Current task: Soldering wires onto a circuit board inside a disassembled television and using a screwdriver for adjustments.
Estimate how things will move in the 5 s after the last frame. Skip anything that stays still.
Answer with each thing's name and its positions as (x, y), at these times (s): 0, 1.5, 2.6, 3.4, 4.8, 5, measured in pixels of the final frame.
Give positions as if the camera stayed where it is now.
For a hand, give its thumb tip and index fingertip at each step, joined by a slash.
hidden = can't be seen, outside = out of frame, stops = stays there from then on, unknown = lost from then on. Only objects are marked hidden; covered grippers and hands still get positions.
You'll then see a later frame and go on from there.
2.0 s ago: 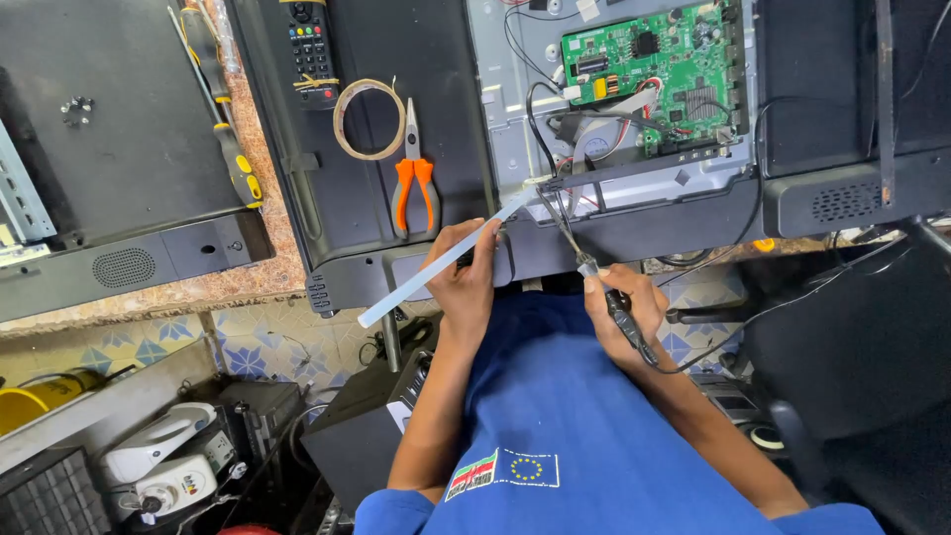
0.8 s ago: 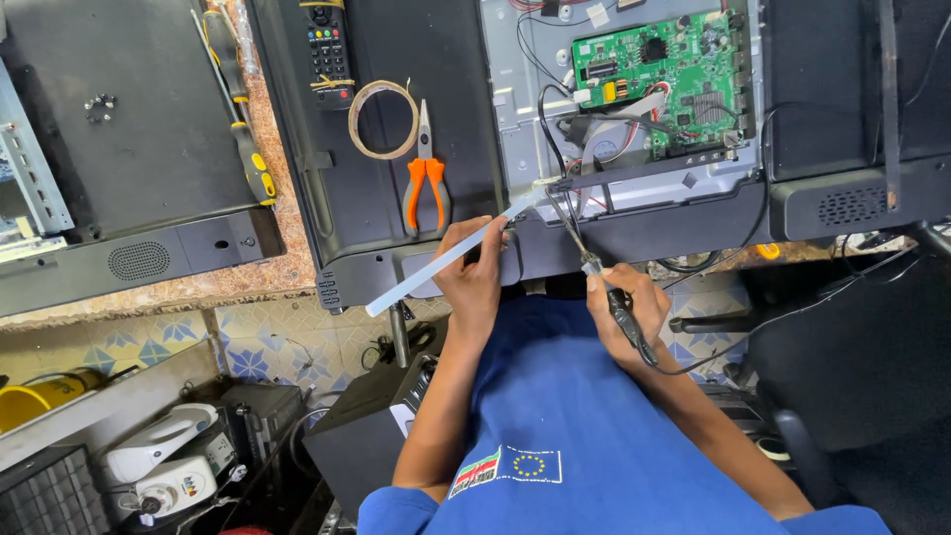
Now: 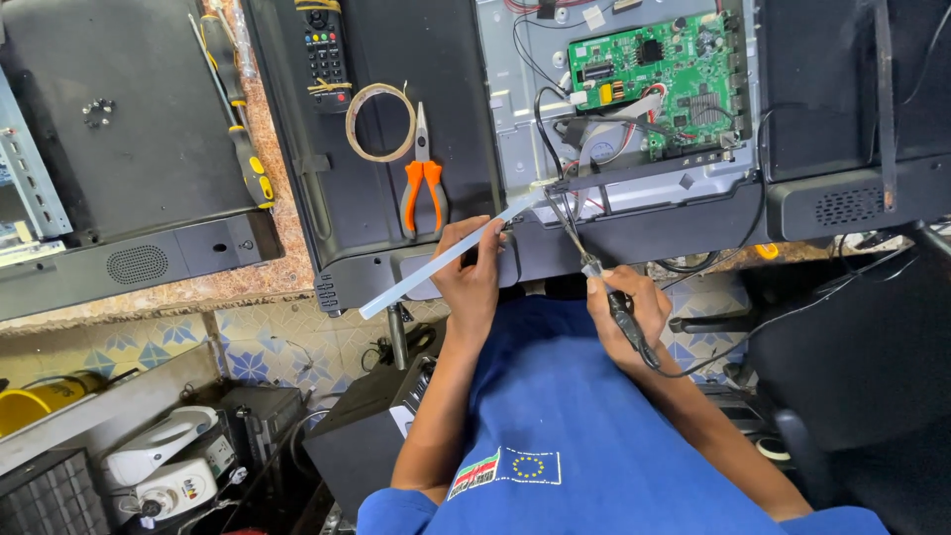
left hand: (499, 218)/(491, 217) (479, 215)/(450, 200) (490, 214)/(477, 218) stops
right hand: (594, 276)/(600, 279) (603, 273)/(617, 273) (607, 285)/(619, 288) (607, 276)/(618, 278) stops

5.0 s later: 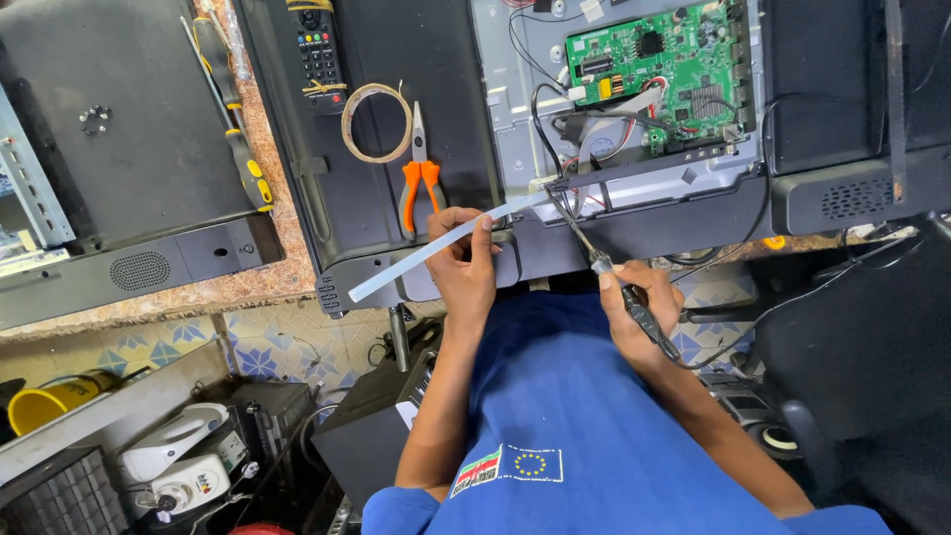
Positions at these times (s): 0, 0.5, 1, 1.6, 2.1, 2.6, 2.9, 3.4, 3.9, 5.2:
right hand: (607, 272)/(617, 272) (607, 275)/(619, 276) (609, 279)/(620, 279) (607, 276)/(617, 276) (609, 277)/(619, 278) (608, 272)/(618, 273) (605, 269)/(613, 271) (598, 269)/(607, 270) (593, 270)/(602, 273) (592, 279)/(600, 283)

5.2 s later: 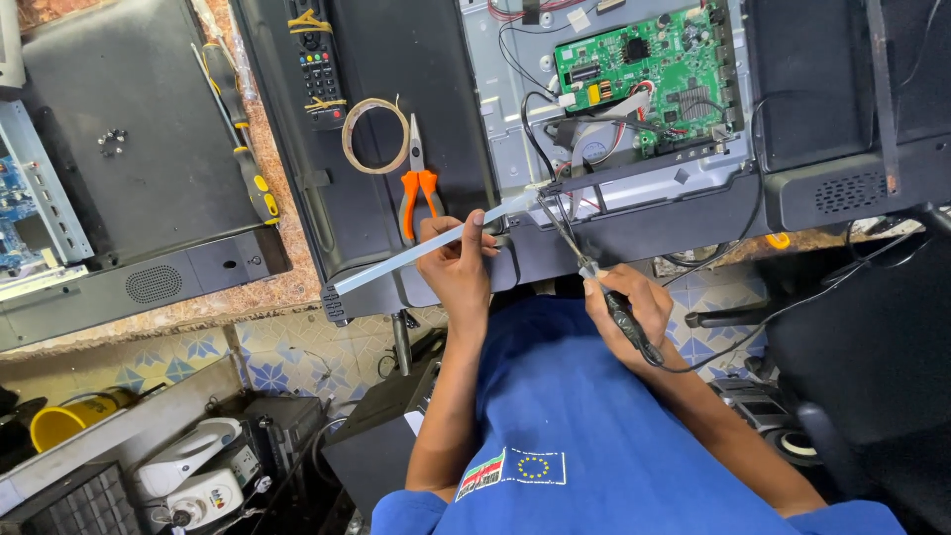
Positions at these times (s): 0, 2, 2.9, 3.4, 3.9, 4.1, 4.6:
translucent hot glue stick: (432, 244) hidden (298, 230) stops
black-handled soldering iron: (593, 276) (634, 244) (671, 257) (671, 256) (660, 293) (626, 307) (587, 286)
right hand: (588, 279)/(596, 282) (624, 259)/(639, 250) (657, 264)/(676, 253) (658, 266)/(677, 252) (649, 298)/(664, 289) (616, 312)/(628, 307) (579, 292)/(583, 287)

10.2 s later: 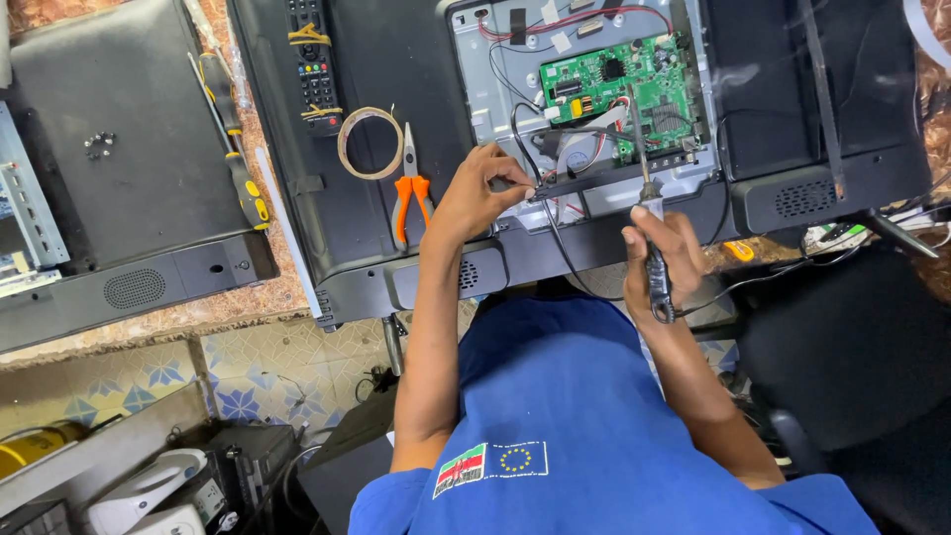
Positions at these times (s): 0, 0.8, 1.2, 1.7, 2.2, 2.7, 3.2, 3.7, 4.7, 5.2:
black-handled soldering iron: (652, 205) (588, 209) (591, 208) (596, 210) (606, 212) stops
right hand: (632, 230)/(635, 210) (570, 233)/(564, 202) (573, 230)/(566, 205) (575, 232)/(567, 208) (579, 230)/(575, 209) stops

